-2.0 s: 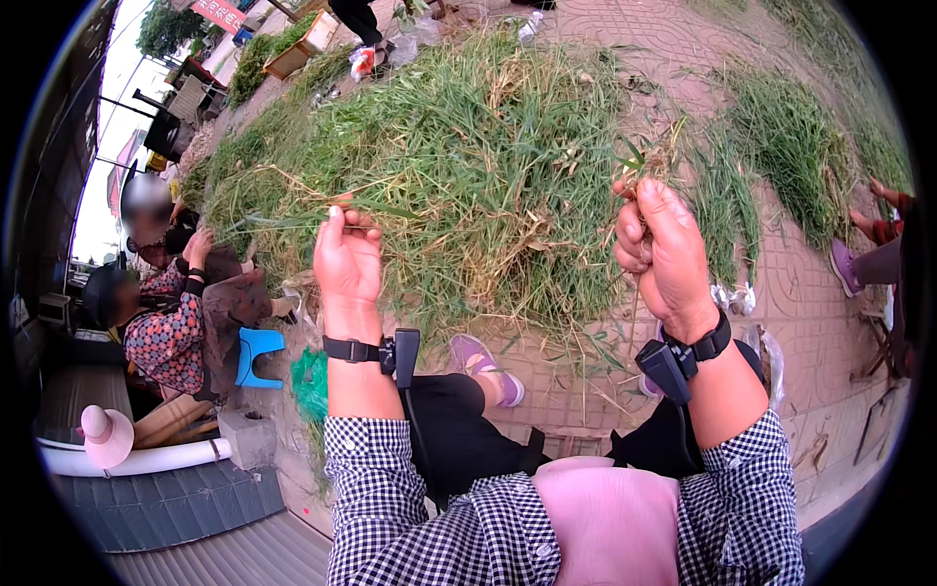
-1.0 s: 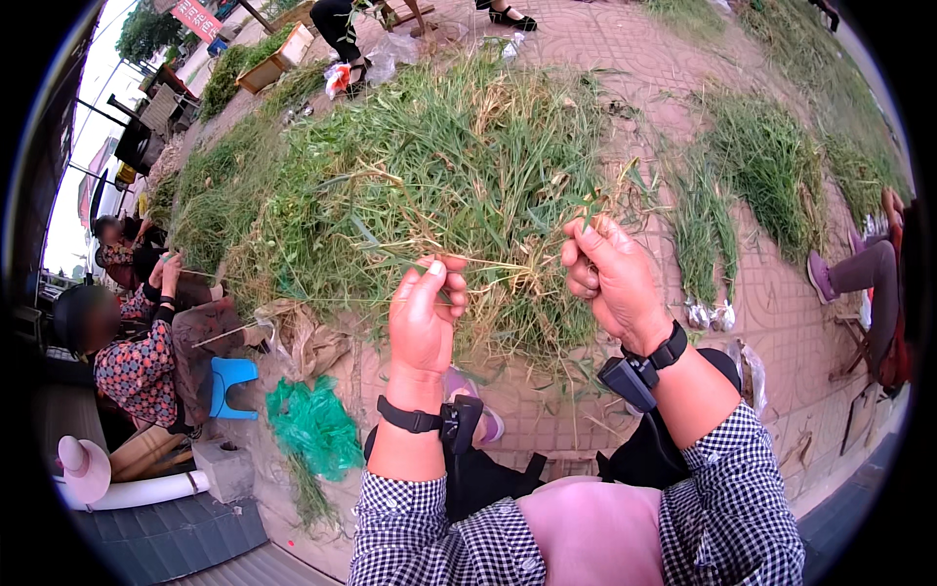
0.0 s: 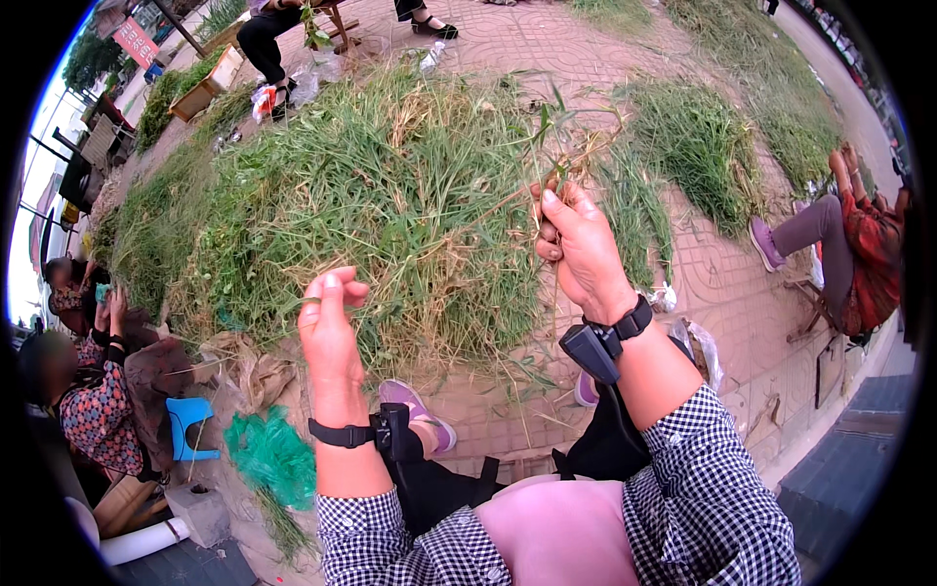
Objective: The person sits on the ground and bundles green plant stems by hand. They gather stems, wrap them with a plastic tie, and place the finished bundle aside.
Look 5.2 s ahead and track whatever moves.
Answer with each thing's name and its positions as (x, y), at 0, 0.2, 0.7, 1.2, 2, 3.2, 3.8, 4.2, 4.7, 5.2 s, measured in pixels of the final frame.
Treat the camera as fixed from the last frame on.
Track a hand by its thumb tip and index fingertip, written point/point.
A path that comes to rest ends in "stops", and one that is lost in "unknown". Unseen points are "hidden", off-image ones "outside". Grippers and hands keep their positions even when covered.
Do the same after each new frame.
bunch of green grass stems: (562, 173) (592, 155) (666, 158) (518, 221) (572, 194) (666, 165) (535, 245) (535, 254) (495, 283) (486, 285)
branched grass stem with dry leaves: (439, 231) (474, 229) (544, 170) (515, 199) (466, 248) (324, 287) (329, 304) (308, 321) (360, 287) (437, 273)
left hand: (334, 276)/(350, 271) (303, 279)/(321, 278) (278, 284)/(261, 292) (487, 273)/(471, 240) (438, 282)/(435, 269) (283, 280)/(288, 271) (279, 286)/(286, 274) (256, 299)/(265, 287) (304, 286)/(319, 271) (433, 290)/(447, 283)
right hand: (549, 194)/(543, 192) (599, 167)/(588, 164) (680, 159)/(672, 151) (504, 236)/(495, 235) (551, 214)/(537, 216) (679, 171)/(662, 152) (524, 286)/(516, 270) (527, 275)/(531, 297) (483, 294)/(469, 310) (477, 306)/(466, 309)

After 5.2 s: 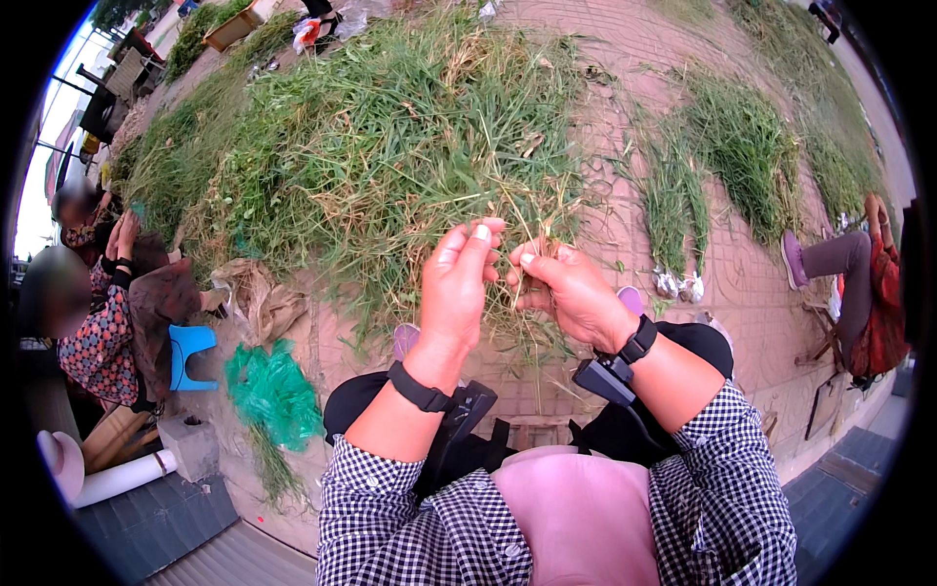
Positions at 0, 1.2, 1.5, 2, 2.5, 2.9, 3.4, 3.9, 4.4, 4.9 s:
bunch of green grass stems: (539, 234) (664, 159) (696, 156) (695, 157) (688, 157) (687, 165) (679, 165) (668, 166) (642, 175) (591, 191)
thin green grass stem: hidden hidden hidden hidden hidden hidden (468, 251) (475, 243) (459, 191) (559, 226)
left hand: (484, 230)/(499, 226) (481, 240)/(476, 208) (487, 294)/(486, 266) (511, 330)/(505, 320) (468, 304)/(455, 302) (448, 314)/(441, 307) (465, 282)/(461, 279) (480, 275)/(482, 269) (440, 215)/(437, 202) (551, 264)/(548, 248)
right hand: (527, 256)/(514, 257) (674, 182)/(657, 176) (716, 171)/(696, 180) (711, 167)/(692, 183) (704, 172)/(686, 191) (700, 176)/(682, 196) (698, 182)/(677, 203) (679, 183)/(659, 208) (640, 192)/(617, 200) (584, 209)/(578, 217)

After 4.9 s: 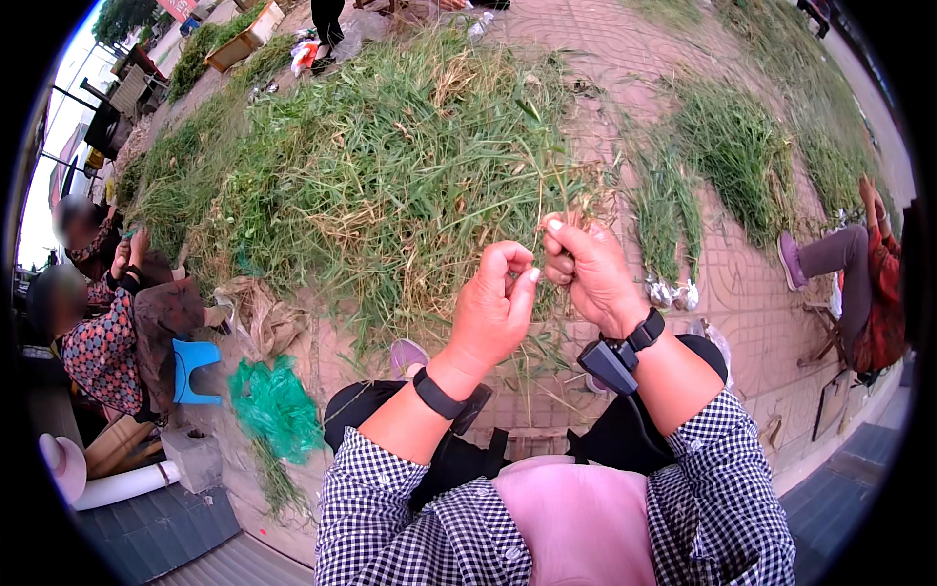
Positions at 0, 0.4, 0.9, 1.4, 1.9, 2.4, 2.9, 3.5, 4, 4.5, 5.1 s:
bunch of green grass stems: (565, 202) (543, 222) (671, 136) (654, 143) (571, 192) (569, 201) (549, 217) (703, 142) (717, 149) (715, 159) (666, 165)
thin green grass stem: (536, 237) (518, 242) hidden hidden hidden hidden hidden hidden hidden hidden hidden
thin green grass stem: hidden hidden hidden (435, 254) (524, 249) (489, 216) (506, 235) hidden hidden hidden hidden
left hand: (529, 275)/(525, 259) (524, 266)/(519, 256) (512, 302)/(513, 301) (435, 267)/(439, 273) (556, 293)/(560, 295) (492, 223)/(490, 215) (501, 233)/(503, 231) (331, 247)/(336, 248) (507, 286)/(503, 261) (420, 270)/(421, 251) (452, 266)/(452, 245)
right hand: (558, 220)/(553, 228) (527, 239)/(518, 257) (692, 151)/(667, 137) (645, 161)/(618, 154) (562, 215)/(544, 214) (564, 230)/(548, 227) (531, 255)/(521, 249) (702, 165)/(680, 157) (718, 178)/(694, 168) (722, 187)/(694, 175) (670, 196)/(648, 203)

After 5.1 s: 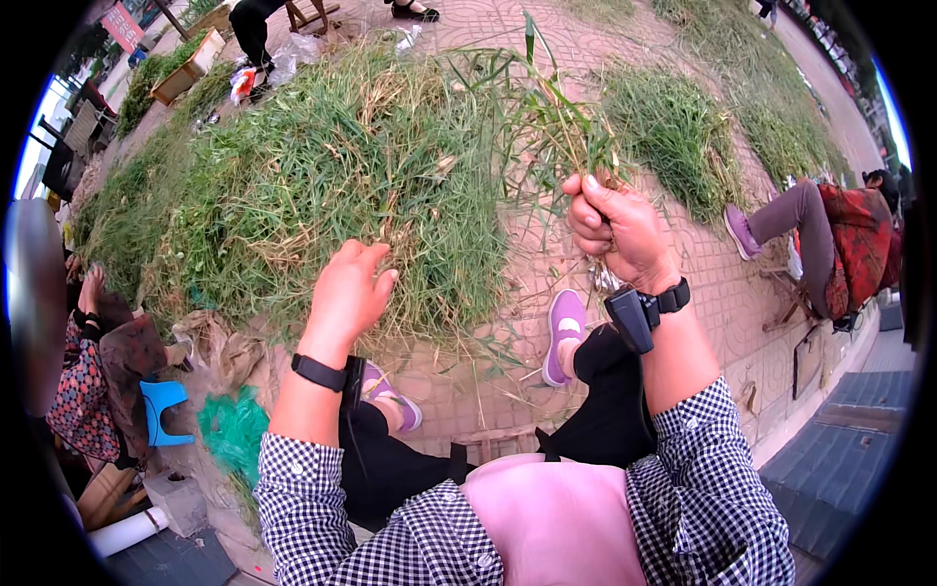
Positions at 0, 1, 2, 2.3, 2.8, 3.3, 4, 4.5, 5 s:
bunch of green grass stems: (583, 149) (304, 245) (487, 113) (377, 109) (309, 240) (301, 242) (300, 235) (314, 235) (282, 241)
left hand: (387, 278)/(385, 257) (314, 210)/(340, 253) (196, 269)/(233, 265) (300, 221)/(382, 205) (308, 210)/(322, 217) (269, 224)/(288, 225) (270, 217)/(299, 221) (282, 216)/(313, 221) (246, 227)/(273, 232)
right hand: (591, 179)/(569, 188) (450, 308)/(463, 237) (624, 125)/(641, 123) (473, 122)/(492, 113) (413, 283)/(402, 228) (410, 291)/(409, 288) (416, 269)/(416, 230) (410, 286)/(399, 280) (460, 356)/(449, 359)

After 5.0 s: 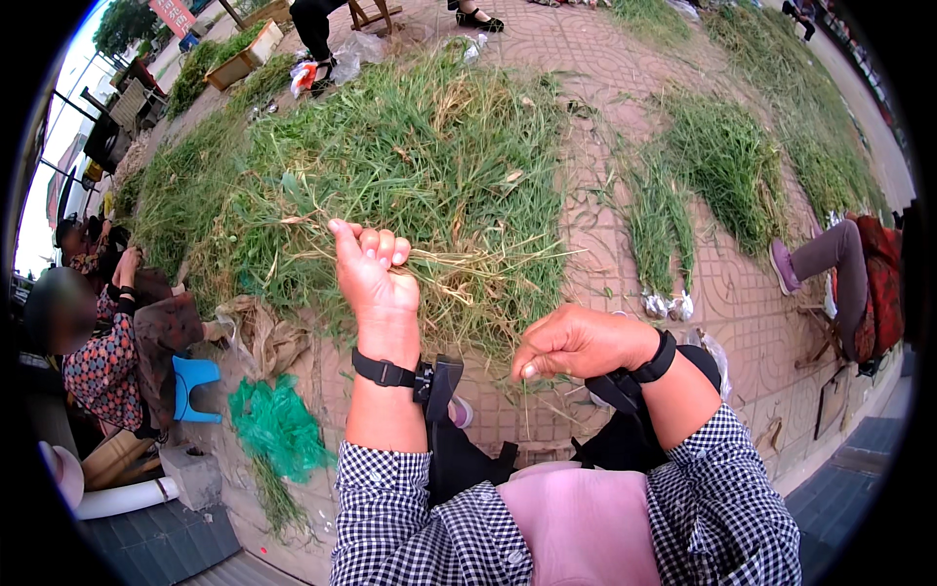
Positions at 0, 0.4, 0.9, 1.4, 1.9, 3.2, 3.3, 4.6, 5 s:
bunch of green grass stems: (360, 242) (344, 251) (339, 252) (367, 236) (452, 236) (493, 249) (490, 249) (477, 241) (498, 245)
left hand: (324, 224)/(352, 232) (306, 240)/(330, 244) (302, 236)/(327, 241) (357, 215)/(386, 226) (479, 240)/(475, 256) (518, 275)/(525, 275) (510, 273)/(517, 273) (502, 272)/(489, 282) (510, 285)/(512, 271)
right hand: (531, 368)/(520, 371) (522, 319)/(514, 285) (579, 238)/(559, 254) (547, 248)/(536, 262) (574, 220)/(559, 220) (541, 236)/(533, 233) (552, 224)/(537, 228) (659, 189)/(650, 196) (618, 194)/(609, 195)

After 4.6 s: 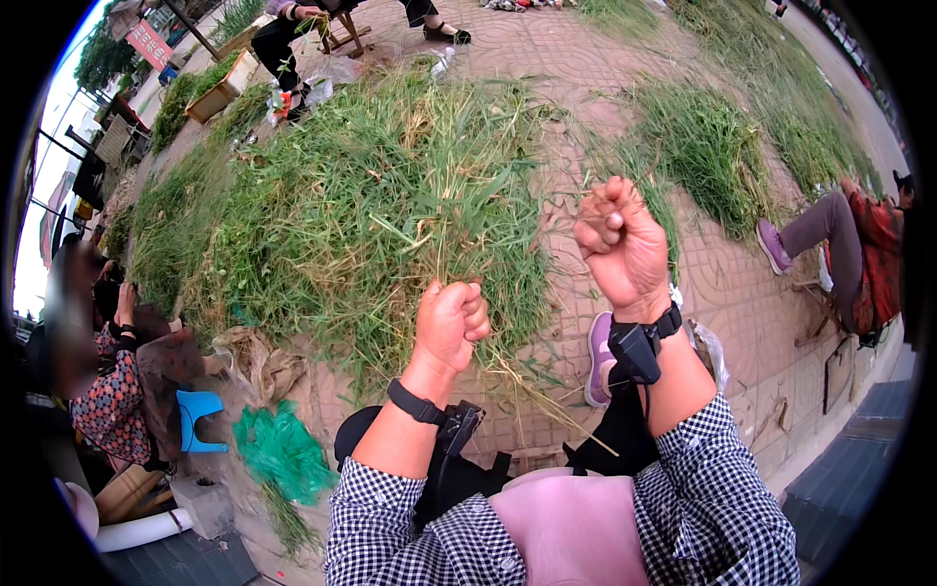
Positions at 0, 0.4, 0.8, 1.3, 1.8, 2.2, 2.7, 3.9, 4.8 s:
bunch of green grass stems: (448, 258) (471, 260) (496, 256) (471, 258) (470, 254) (480, 257) (439, 254) (481, 261) (469, 259)
left hand: (476, 286)/(464, 297) (487, 298)/(488, 283) (502, 307)/(508, 283) (486, 298)/(485, 283) (477, 307)/(474, 292) (488, 311)/(489, 295) (453, 294)/(440, 316) (483, 327)/(494, 321) (467, 309)/(457, 318)
right hand: (621, 190)/(612, 198) (579, 200)/(571, 201) (524, 266)/(514, 250) (590, 203)/(583, 212) (596, 187)/(584, 184) (544, 219)/(537, 224) (691, 160)/(683, 160) (565, 190)/(560, 178) (587, 188)/(586, 185)

